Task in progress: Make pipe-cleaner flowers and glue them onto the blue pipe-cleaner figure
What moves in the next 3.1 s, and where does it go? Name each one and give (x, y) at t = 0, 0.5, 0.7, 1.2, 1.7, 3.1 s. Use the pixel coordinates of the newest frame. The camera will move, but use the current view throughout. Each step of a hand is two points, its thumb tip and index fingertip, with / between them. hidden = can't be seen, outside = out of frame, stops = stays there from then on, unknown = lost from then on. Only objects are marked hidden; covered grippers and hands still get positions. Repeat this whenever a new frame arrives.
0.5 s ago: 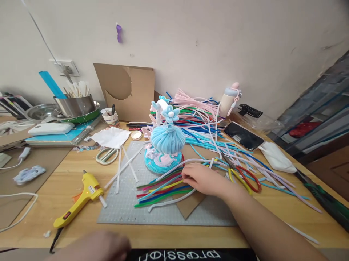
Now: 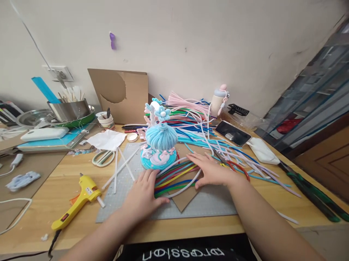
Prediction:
bundle of multicolored pipe cleaners: (174, 179) (175, 174) (178, 170) (171, 179) (171, 180) (167, 178)
left hand: (168, 199)/(162, 174) (159, 185)/(156, 186) (158, 187)/(155, 188) (156, 190)/(166, 182) (156, 189)/(167, 185) (146, 177)/(153, 176)
right hand: (194, 187)/(185, 157) (194, 167)/(189, 169) (209, 158)/(197, 157) (177, 170)/(171, 172) (179, 170)/(178, 175) (182, 172)/(178, 173)

